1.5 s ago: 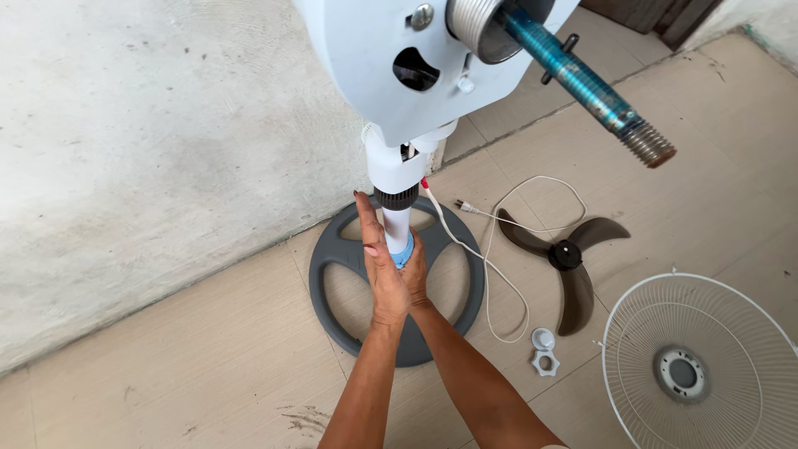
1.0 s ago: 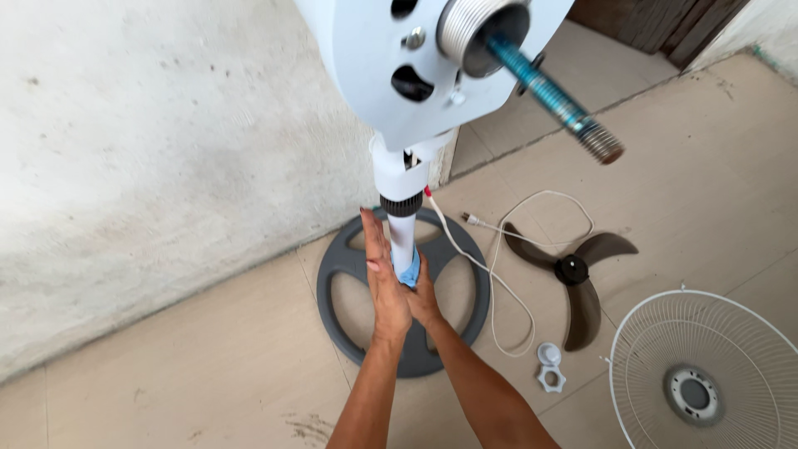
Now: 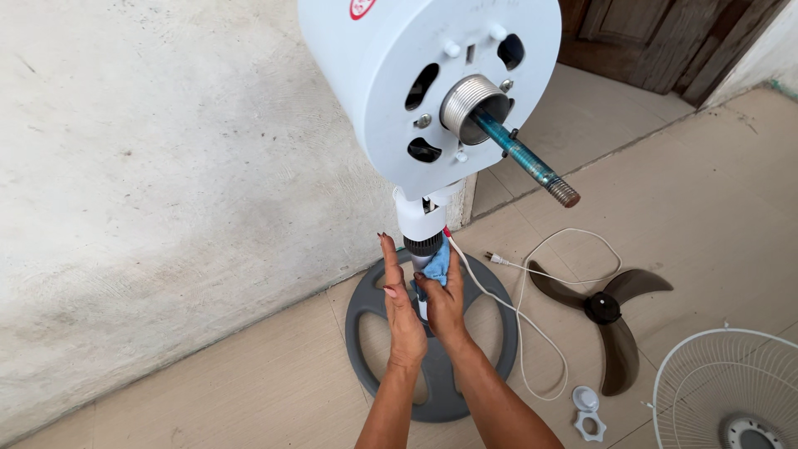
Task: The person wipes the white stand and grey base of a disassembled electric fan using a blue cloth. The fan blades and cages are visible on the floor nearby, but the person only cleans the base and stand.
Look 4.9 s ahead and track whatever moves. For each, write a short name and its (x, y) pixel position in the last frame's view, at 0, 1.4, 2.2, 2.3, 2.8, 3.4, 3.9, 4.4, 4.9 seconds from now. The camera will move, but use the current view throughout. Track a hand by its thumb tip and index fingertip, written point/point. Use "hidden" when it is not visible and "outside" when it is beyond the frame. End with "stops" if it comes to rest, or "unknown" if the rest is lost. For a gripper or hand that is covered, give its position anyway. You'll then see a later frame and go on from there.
blue cloth: (435, 266) (431, 302) (438, 263) (436, 269) (434, 300) (432, 307) (439, 264) (432, 283) (432, 307)
left hand: (385, 291)/(382, 237) (390, 289)/(386, 244) (394, 293)/(393, 248) (395, 293)/(395, 247) (394, 296)/(397, 251) (388, 300)/(389, 254) (384, 293)/(387, 245) (383, 289)/(384, 247) (385, 288)/(384, 252)
right hand: (422, 278)/(436, 235) (424, 309)/(427, 274) (426, 280)/(434, 234) (427, 290)/(436, 243) (428, 311)/(433, 271) (428, 306)/(426, 278) (433, 270)/(433, 233) (403, 291)/(450, 264) (402, 325)/(444, 291)

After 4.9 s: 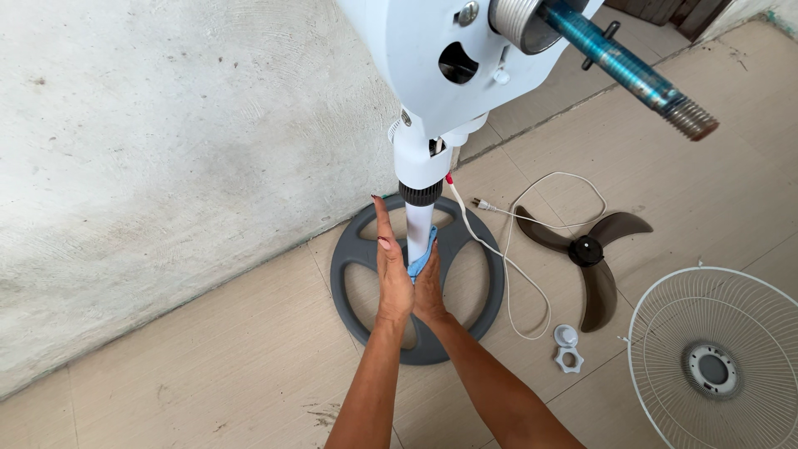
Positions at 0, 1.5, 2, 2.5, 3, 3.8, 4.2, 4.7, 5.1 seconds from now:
blue cloth: (423, 256) (432, 223) (426, 238) (425, 254) (426, 252) (427, 228) (425, 239) (422, 255) (422, 266)
left hand: (381, 239)/(376, 199) (384, 250)/(378, 192) (374, 242)/(370, 194) (377, 244)/(372, 192) (385, 247)/(382, 198) (381, 248)/(377, 193) (374, 245)/(367, 197) (375, 244)/(372, 202) (386, 251)/(381, 217)
right hand: (391, 274)/(435, 239) (426, 241)/(450, 185) (392, 261)/(434, 237) (397, 277)/(436, 245) (424, 258)/(424, 223) (424, 246)/(446, 193) (397, 252)/(438, 232) (389, 281)/(432, 253) (417, 280)/(433, 241)

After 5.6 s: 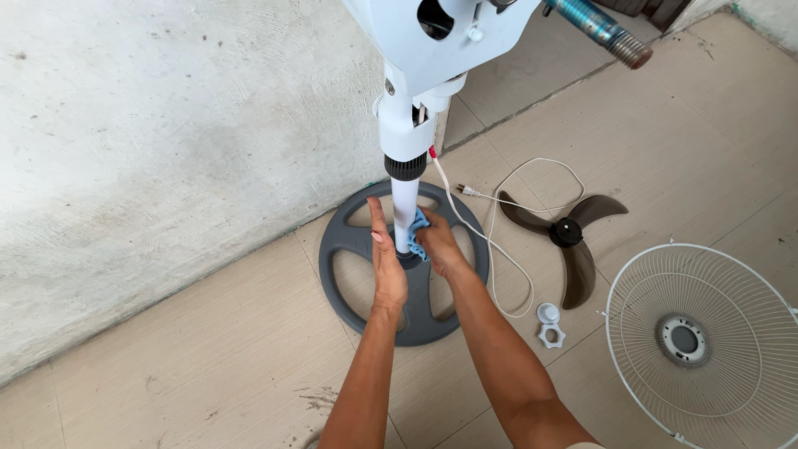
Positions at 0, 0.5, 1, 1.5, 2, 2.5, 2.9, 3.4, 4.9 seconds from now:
blue cloth: (418, 231) (425, 188) (410, 202) (408, 218) (407, 242) (410, 235) (420, 204) (424, 186) (411, 250)
left hand: (373, 235)/(370, 198) (368, 224)/(368, 176) (366, 226)/(362, 176) (361, 222)/(358, 181) (370, 229)/(365, 203) (369, 232)/(365, 202) (368, 224)/(364, 187) (375, 213)/(371, 169) (374, 231)/(370, 199)
right hand: (417, 237)/(407, 210) (423, 201)/(414, 159) (407, 218)/(425, 174) (386, 238)/(416, 212) (398, 261)/(418, 229) (414, 245)/(402, 219) (418, 218)/(406, 187) (421, 203)/(423, 151) (411, 265)/(420, 225)

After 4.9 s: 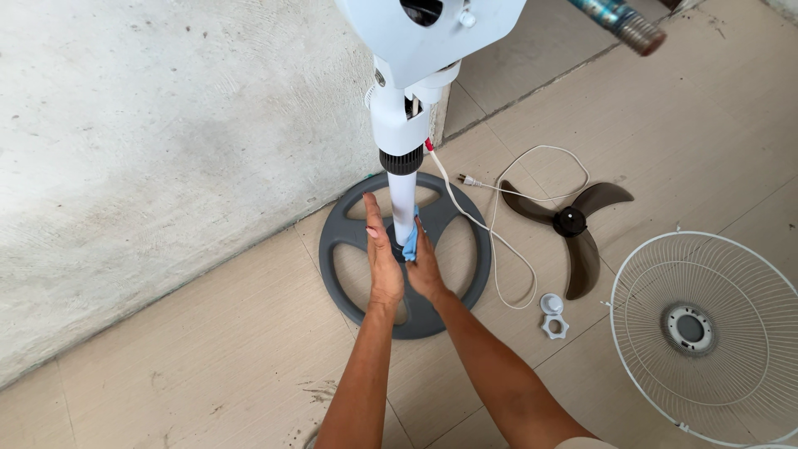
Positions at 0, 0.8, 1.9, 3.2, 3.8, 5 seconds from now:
blue cloth: (410, 243) (416, 202) (406, 220) (417, 219) (416, 202) (433, 246)
left hand: (369, 228)/(366, 195) (365, 228)/(362, 181) (352, 229)/(351, 182) (368, 226)/(366, 183) (368, 234)/(366, 175) (403, 247)/(389, 226)
right hand: (410, 258)/(418, 217) (414, 216)/(406, 176) (383, 242)/(412, 213) (414, 226)/(409, 191) (416, 227)/(426, 165) (429, 277)/(421, 247)

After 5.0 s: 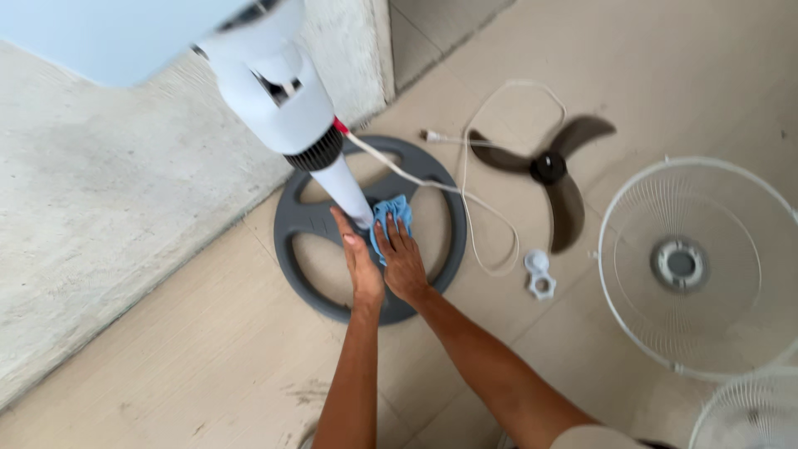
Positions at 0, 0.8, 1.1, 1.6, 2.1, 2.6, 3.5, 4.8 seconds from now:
blue cloth: (391, 218) (388, 228) (400, 274) (405, 291) (396, 271) (395, 263) (405, 294) (353, 317)
left hand: (347, 237)/(333, 209) (314, 233)/(319, 226) (307, 229)/(328, 215) (298, 228)/(326, 215) (318, 240)/(343, 215) (339, 259)/(350, 228) (324, 269)/(329, 243) (256, 288)/(273, 261)
right hand: (392, 252)/(378, 222) (385, 259)/(376, 227) (398, 305)/(385, 272) (392, 335)/(392, 291) (383, 307)/(380, 269) (397, 296)/(376, 267) (381, 342)/(386, 295) (353, 357)/(337, 337)

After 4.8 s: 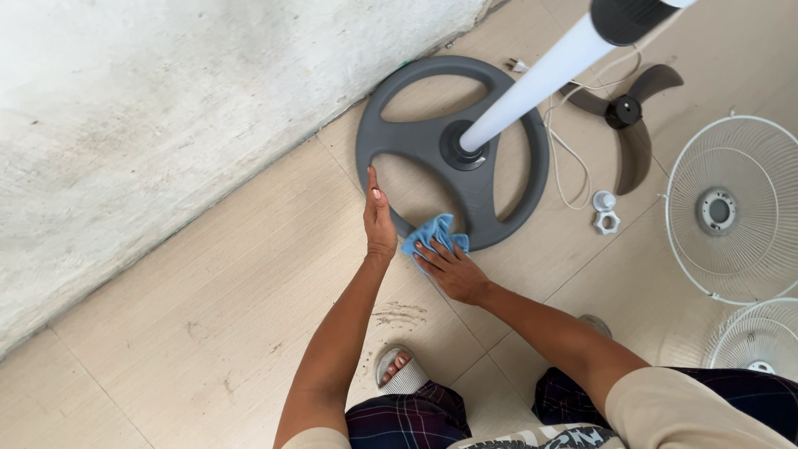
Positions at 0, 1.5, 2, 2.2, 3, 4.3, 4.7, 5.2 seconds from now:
blue cloth: (434, 237) (395, 119) (429, 123) (429, 121) (387, 110) (417, 112) (419, 127) (429, 142)
left hand: (376, 191)/(372, 169) (363, 153)/(362, 135) (373, 146)/(370, 127) (368, 147)/(365, 131) (368, 150)/(360, 133) (368, 142)/(375, 126) stops
right hand: (433, 276)/(417, 256) (385, 155)/(378, 119) (424, 160)/(419, 127) (420, 156)/(415, 123) (373, 152)/(368, 117) (395, 141)/(394, 103) (408, 163)/(400, 128) (415, 175)/(407, 144)

